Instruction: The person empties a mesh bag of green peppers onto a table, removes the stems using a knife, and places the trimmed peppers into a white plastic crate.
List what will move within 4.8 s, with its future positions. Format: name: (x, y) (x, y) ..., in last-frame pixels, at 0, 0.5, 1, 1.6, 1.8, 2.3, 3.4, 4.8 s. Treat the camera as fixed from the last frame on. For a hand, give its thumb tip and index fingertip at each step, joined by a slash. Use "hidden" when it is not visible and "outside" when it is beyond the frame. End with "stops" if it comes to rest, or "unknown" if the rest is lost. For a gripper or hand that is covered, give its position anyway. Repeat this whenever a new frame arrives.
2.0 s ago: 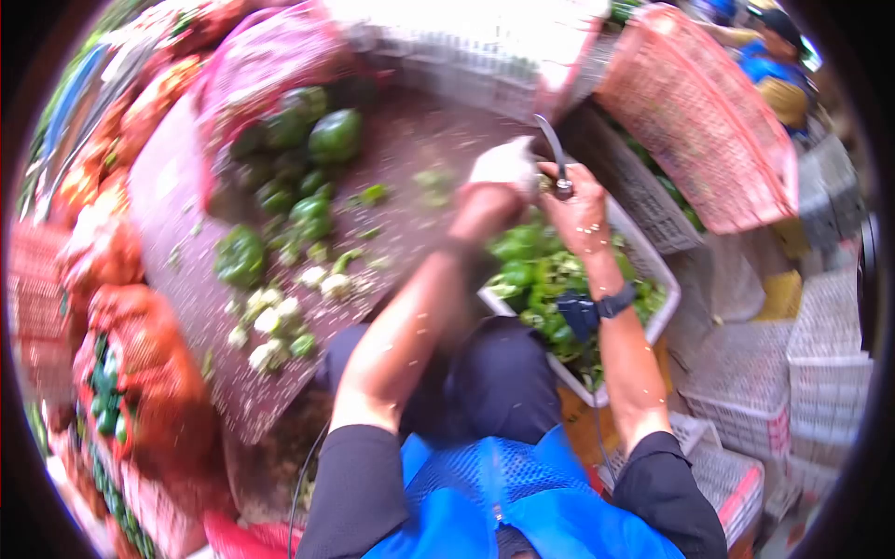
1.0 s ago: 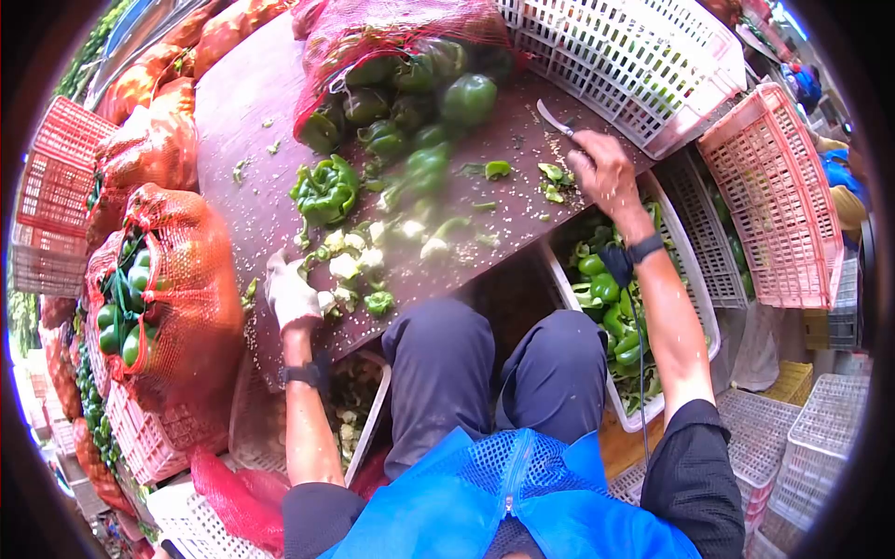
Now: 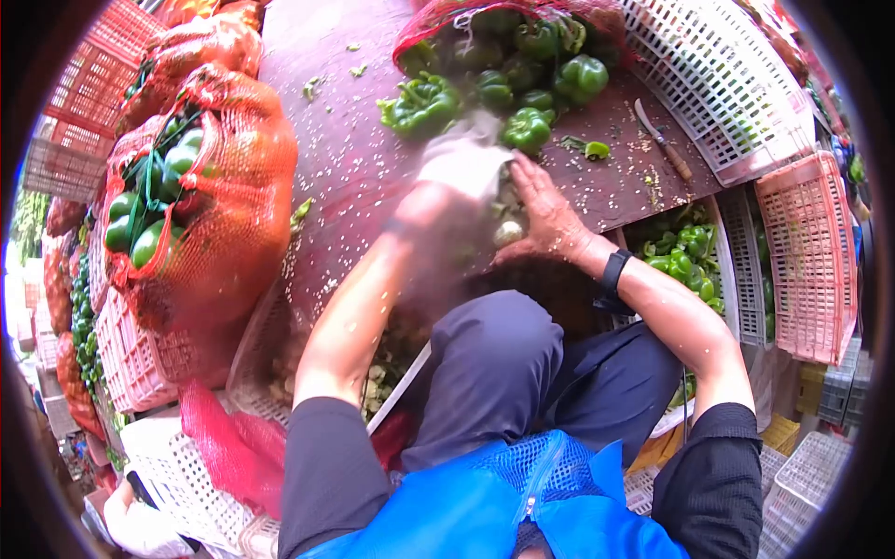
pile of pepper cores and stems: (503, 212) (345, 312) (340, 324) hidden hidden hidden hidden hidden
wrinkled green pepper: (421, 108) (421, 108) (421, 108) (448, 109) (459, 126) stops
left hand: (495, 175)/(490, 155) (320, 299)/(326, 267) (434, 281)/(431, 258) (434, 138)/(425, 111) (428, 132)/(426, 109) (647, 122)/(665, 104) (623, 148)/(637, 146) (629, 141)/(643, 137)
right hand: (499, 257)/(511, 160) (381, 319)/(338, 285) (570, 169)/(557, 152) (723, 279)/(731, 262) (686, 352)/(720, 319) (658, 407)/(679, 382) (676, 335)/(691, 324) (653, 266)/(673, 236)

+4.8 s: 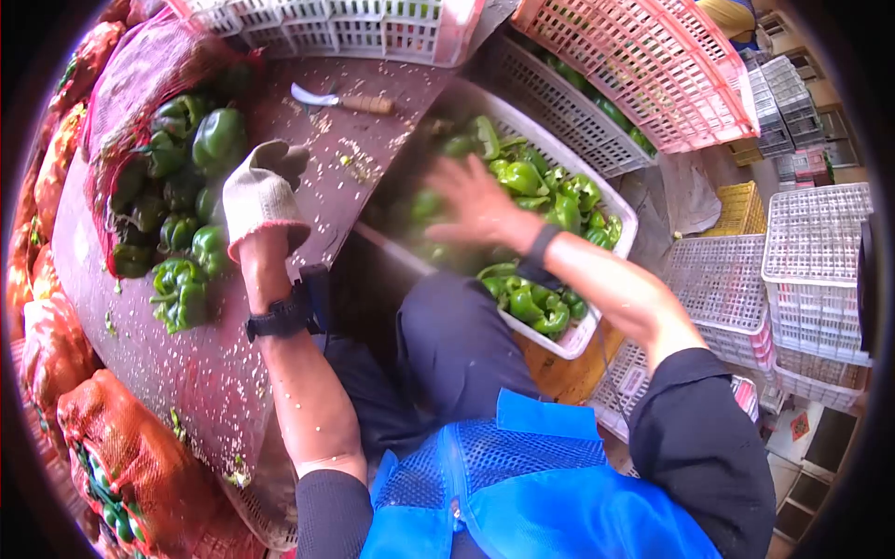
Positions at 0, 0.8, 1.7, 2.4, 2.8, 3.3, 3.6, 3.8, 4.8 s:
split green pepper: hidden hidden (387, 167) (317, 160) (321, 169) (360, 167) (373, 160) (400, 150) (424, 145)
left hand: (270, 171)/(286, 143) (242, 191)/(248, 167) (324, 182)/(325, 153) (253, 160)/(281, 151) (241, 144)/(264, 126) (335, 149)/(319, 136) (332, 147)/(324, 132) (353, 151)/(336, 133) (330, 167)/(311, 143)
right hand: (431, 220)/(435, 167) (415, 189)/(422, 183) (398, 182)/(387, 148) (347, 154)/(325, 148) (348, 173)/(340, 150) (362, 187)/(357, 167) (380, 173)/(379, 157) (409, 145)/(415, 125) (382, 166)/(385, 153)

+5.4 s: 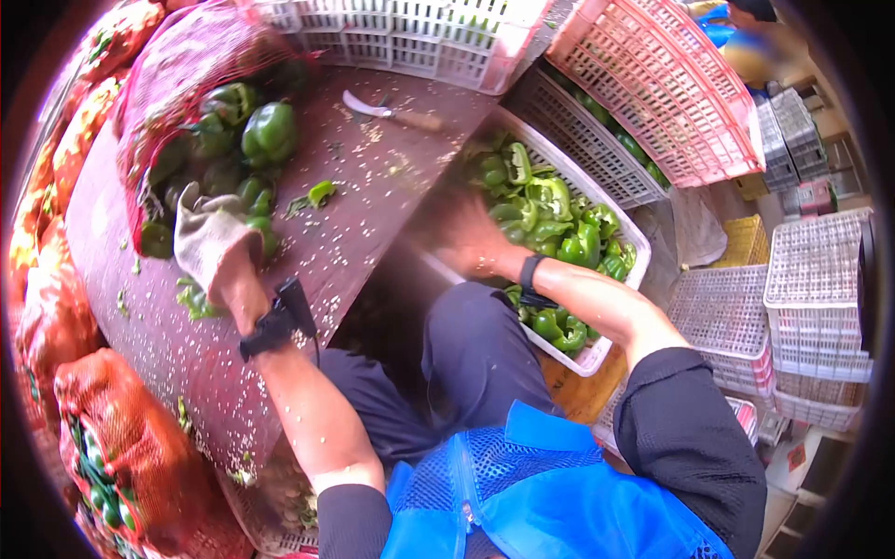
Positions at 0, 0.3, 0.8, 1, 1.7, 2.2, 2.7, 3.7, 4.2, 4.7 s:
curved knife with wooden handle: (393, 113) (393, 113) (393, 113) (393, 113) (393, 113) (393, 113) (393, 113) (381, 113) (362, 95) (318, 85)
large green pepper: (268, 134) (268, 134) (268, 134) (268, 134) (268, 134) (268, 134) (268, 134) (268, 134) (268, 134) (298, 112)
left hand: (207, 204)/(195, 184) (231, 195)/(211, 170) (233, 203)/(212, 180) (238, 206)/(221, 179) (250, 195)/(234, 168) (237, 186)/(224, 162) (231, 187)/(211, 164) (194, 364)/(187, 323) (188, 203)/(187, 188) (224, 241)/(238, 219)
right hand: (437, 250)/(423, 215) (424, 243)/(418, 210) (496, 200)/(479, 161) (495, 195)/(477, 159) (541, 249)/(549, 209) (568, 270)/(599, 257) (529, 318)/(532, 278) (388, 124)/(380, 102) (342, 115)/(354, 106) (291, 138)/(311, 96)

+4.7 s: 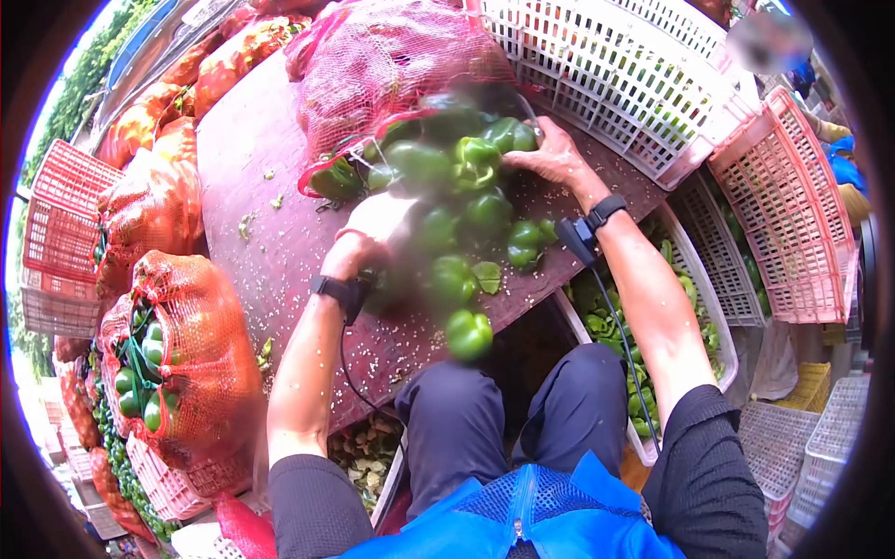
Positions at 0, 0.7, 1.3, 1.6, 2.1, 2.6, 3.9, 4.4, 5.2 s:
curved knife with wooden handle: (534, 123) (626, 220) (655, 279) (617, 292) (661, 261) (666, 273) hidden (668, 268) (720, 304)
large green pepper: (509, 138) (579, 250) (573, 243) (602, 249) (621, 270) (610, 277) (520, 236) (584, 276) (693, 310)
smooth oblong green pepper: (450, 279) (424, 229) stops
left hand: (401, 224)/(420, 209) (586, 248)/(602, 215) (556, 238)/(545, 195) (572, 243)/(552, 201) (614, 271)/(616, 229) (602, 265)/(582, 238) (452, 199)/(500, 187) (594, 260)/(584, 249) (647, 297)/(639, 285)
right hand: (503, 162)/(524, 129) (605, 289)/(606, 212) (647, 314)/(636, 318) (622, 322)/(620, 326) (621, 325)/(649, 255) (622, 329)/(634, 270) (581, 302)/(613, 267) (626, 311)/(645, 267) (695, 324)/(696, 306)

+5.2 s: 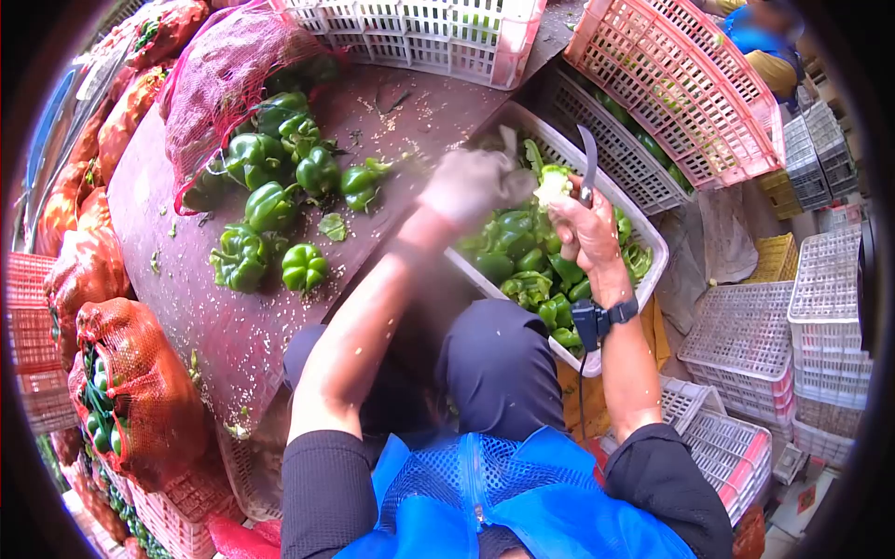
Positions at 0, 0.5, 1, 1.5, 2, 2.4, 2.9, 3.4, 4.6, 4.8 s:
curved knife with wooden handle: (589, 173) (583, 185) (547, 172) (560, 165) (395, 128) (428, 134) (465, 142) hidden (383, 196) (409, 167)
small lobed green pepper: (303, 267) (303, 267) (303, 267) (303, 267) (303, 267) (303, 267) (303, 267) (315, 248) (358, 235) (369, 232)
left hand: (499, 194)/(487, 185) (502, 182)/(503, 160) (528, 196)/(531, 181) (495, 175)/(493, 165) (326, 161)/(324, 156) (227, 296)/(231, 288) (227, 278)/(235, 254) (318, 265)/(315, 255) (375, 251)/(369, 205) (355, 209)/(364, 201)
right hand: (553, 199)/(553, 182) (559, 210)/(560, 188) (527, 209)/(525, 186) (518, 190)/(528, 182) (380, 173)/(384, 133) (349, 194)/(356, 161) (452, 187)/(468, 156) (331, 227)/(328, 208) (374, 258)/(366, 194) (386, 236)/(388, 200)

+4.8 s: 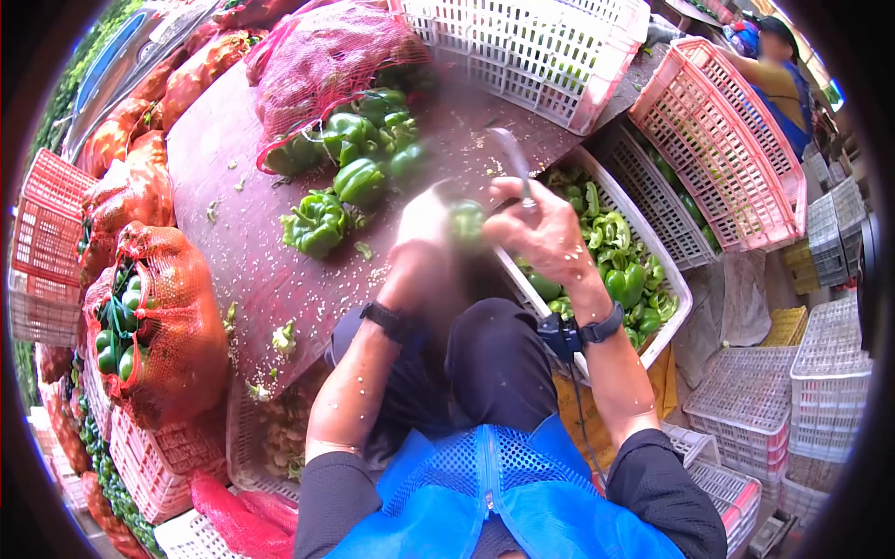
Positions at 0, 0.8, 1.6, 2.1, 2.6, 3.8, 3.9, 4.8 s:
curved knife with wooden handle: (522, 176) (544, 210) (502, 205) (562, 191) (545, 217) (567, 179) (579, 179) (530, 156)
small lobed green pepper: (466, 224) (461, 213) (488, 228) (472, 217) (472, 217) (545, 184) (554, 188) hidden
left hand: (459, 201)/(466, 198) (453, 188)/(460, 188) (483, 205)/(484, 195) (438, 187)/(458, 195) (461, 189)/(470, 193) (534, 207)/(522, 203) (541, 207)/(531, 201) (529, 178)/(526, 178)
right hand: (494, 225)/(495, 199) (512, 255)/(522, 220) (477, 248)/(483, 207) (515, 221)/(516, 208) (530, 254)/(548, 228) (554, 194)/(555, 185) (561, 192)/(562, 191) (514, 195)/(526, 178)

